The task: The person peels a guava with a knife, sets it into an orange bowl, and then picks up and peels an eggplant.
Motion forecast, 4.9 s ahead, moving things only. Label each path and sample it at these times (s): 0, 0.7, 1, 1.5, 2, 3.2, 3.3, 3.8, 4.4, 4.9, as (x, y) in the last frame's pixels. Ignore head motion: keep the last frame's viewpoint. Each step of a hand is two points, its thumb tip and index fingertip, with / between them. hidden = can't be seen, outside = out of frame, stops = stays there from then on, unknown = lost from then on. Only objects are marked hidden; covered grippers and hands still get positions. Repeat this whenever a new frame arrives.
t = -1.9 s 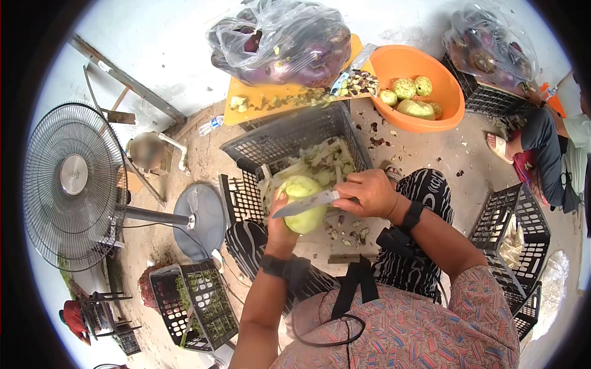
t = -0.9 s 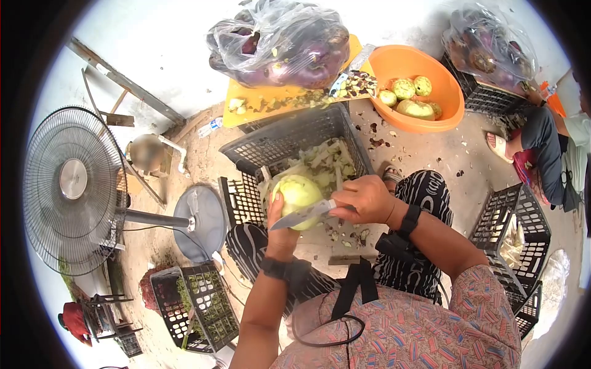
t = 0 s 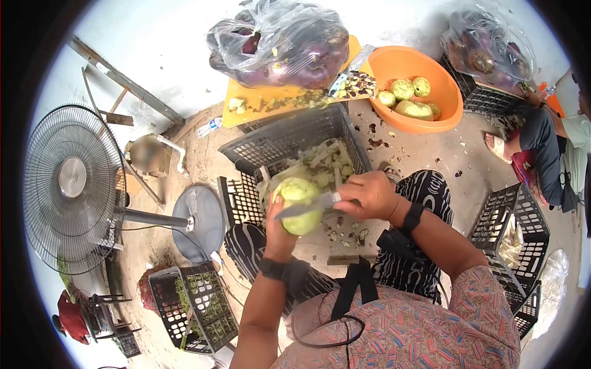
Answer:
small paring knife: (310, 205) (312, 202) (320, 160) (307, 209) (313, 182) (310, 213) (310, 213) (312, 208) (312, 190) (311, 199)
left hand: (279, 197)/(290, 185) (276, 197)/(289, 185) (271, 199)/(289, 185) (276, 198)/(292, 185) (267, 197)/(289, 184) stops
right hand: (338, 208)/(347, 201) (342, 202)/(351, 196) (347, 177)/(353, 173) (336, 209)/(342, 199) (343, 191)/(352, 186) (338, 212)/(349, 203) (337, 212)/(349, 203) (338, 209)/(354, 200) (340, 197)/(351, 194) (337, 202)/(347, 195)

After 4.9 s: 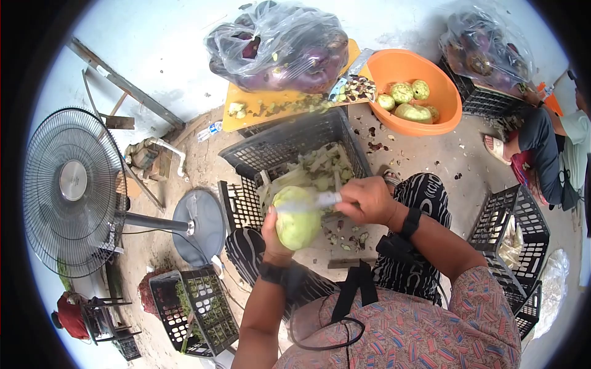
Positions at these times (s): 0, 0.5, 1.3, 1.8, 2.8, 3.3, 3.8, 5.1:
pale green peeled round fruit: (296, 218) (294, 218) (294, 222) (291, 206) (319, 201) (316, 205) (294, 196) (296, 199)
small paring knife: (311, 203) (310, 219) (314, 182) (340, 188) (327, 147) (332, 166) (297, 189) (301, 194)
left hand: (265, 205)/(292, 192) (261, 206)/(286, 192) (258, 208)/(291, 195) (265, 198)/(286, 185) (299, 200)/(306, 183) (296, 205)/(317, 188) (291, 210)/(284, 182) (291, 210)/(284, 183)
right hand: (337, 206)/(347, 200) (338, 216)/(350, 209) (340, 197)/(349, 194) (357, 205)/(353, 196) (340, 182)/(339, 182) (341, 181)/(340, 175) (335, 197)/(331, 190) (334, 198)/(335, 195)

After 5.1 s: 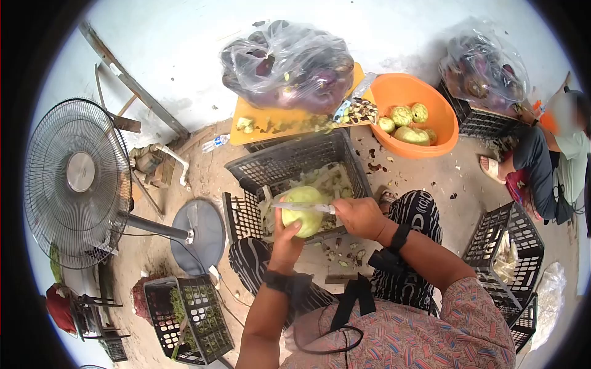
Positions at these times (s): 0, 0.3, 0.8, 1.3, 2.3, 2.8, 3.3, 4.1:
pale green peeled round fruit: (302, 211) (303, 213) (293, 208) (289, 205) (287, 210) (288, 212) (295, 217) (294, 213)
small paring knife: (307, 207) (318, 184) (309, 198) (297, 227) (300, 229) (297, 226) (305, 226) (295, 214)
left hand: (297, 221)/(290, 196) (291, 222)/(291, 196) (261, 209)/(292, 192) (262, 208)/(286, 192) (259, 211)/(281, 193) (263, 213)/(284, 195) (268, 210)/(297, 200) (263, 211)/(284, 198)
right hand: (337, 212)/(338, 209) (347, 199)/(349, 198) (335, 209)/(340, 205) (327, 230)/(330, 224) (325, 231)/(335, 224) (321, 231)/(333, 223) (329, 229)/(339, 220) (320, 222)/(331, 216)

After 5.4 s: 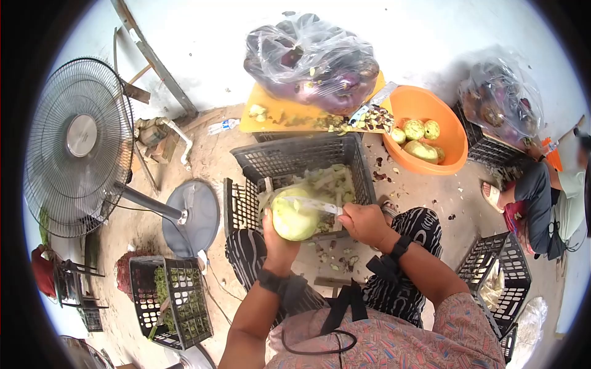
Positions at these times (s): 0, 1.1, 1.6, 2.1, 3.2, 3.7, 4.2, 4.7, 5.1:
pale green peeled round fruit: (295, 215) (295, 216) (293, 212) (300, 212) (302, 211) (315, 214) (321, 211) (302, 204) (295, 200)
small paring knife: (314, 205) (309, 218) (333, 211) (306, 218) (333, 213) (313, 189) (336, 183) (337, 231) (336, 221)
left hand: (265, 209)/(289, 195) (261, 207)/(294, 196) (261, 204)/(293, 192) (268, 205)/(300, 195) (276, 204)/(299, 195) (298, 202)/(311, 198) (305, 205)/(319, 198) (276, 200)/(297, 190) (268, 199)/(291, 189)
right hand: (338, 219)/(348, 216) (334, 228)/(344, 224) (337, 217)/(341, 219) (330, 229)/(340, 227) (337, 216)/(341, 214) (328, 217)/(332, 207) (344, 195)/(340, 195) (350, 237)/(342, 228) (341, 232)/(340, 224)

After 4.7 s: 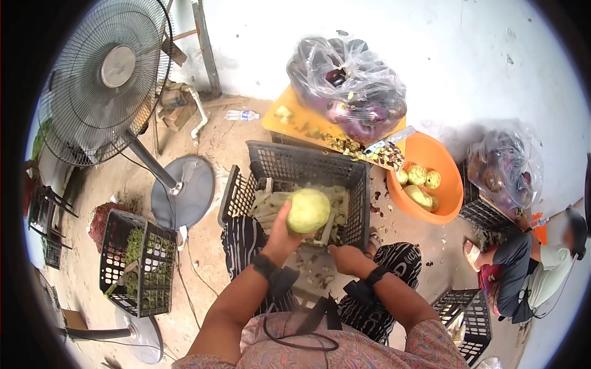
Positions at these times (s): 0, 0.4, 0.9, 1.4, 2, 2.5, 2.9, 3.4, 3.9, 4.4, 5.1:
pale green peeled round fruit: (307, 210) (303, 205) (306, 205) (296, 199) (306, 203) (301, 208) (303, 207) (301, 209) (300, 209) stops
small paring knife: (327, 245) (330, 236) (329, 193) (324, 214) (317, 208) (305, 216) (314, 213) (315, 212) (317, 209) (314, 216) (314, 219)
left hand: (286, 199)/(306, 197) (279, 197)/(301, 195) (290, 196)/(306, 194) (290, 196)/(290, 194) (288, 200)/(306, 192) (281, 197)/(303, 194) (284, 196)/(304, 194) (287, 203)/(295, 195) (285, 201)/(294, 194) (274, 197)/(294, 191) (275, 197)/(296, 193)
right hand: (338, 254)/(333, 245) (332, 247)/(333, 240) (339, 220)/(344, 205) (336, 230)/(338, 221) (335, 231)/(338, 219) (328, 231)/(331, 218) (332, 230)/(334, 217) (336, 229)/(338, 216) (336, 226)/(339, 214) (336, 231)/(337, 219) (335, 234)/(338, 219)

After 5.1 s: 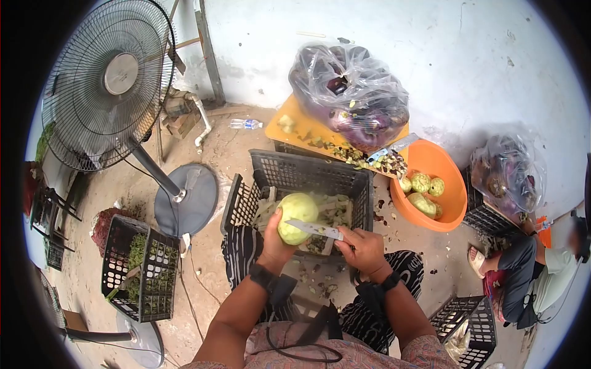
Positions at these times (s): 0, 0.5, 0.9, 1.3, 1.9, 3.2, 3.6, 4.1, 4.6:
small paring knife: (316, 229) (314, 224) (334, 209) (330, 224) (340, 206) (311, 225) (313, 225) (313, 225) (334, 206)
left hand: (276, 207)/(297, 202) (281, 208)/(302, 205) (275, 206)/(301, 204) (272, 205)/(296, 201) (284, 209)/(301, 205) (278, 207)/(306, 209) (277, 207)/(307, 210) (277, 208)/(307, 212) (271, 207)/(302, 207)
right hand: (337, 244)/(340, 229) (335, 240)/(338, 227) (348, 228)/(352, 216) (343, 238)/(344, 225) (352, 227)/(356, 215) (333, 245)/(335, 233) (334, 243)/(337, 230) (335, 243)/(336, 229) (350, 231)/(351, 223)

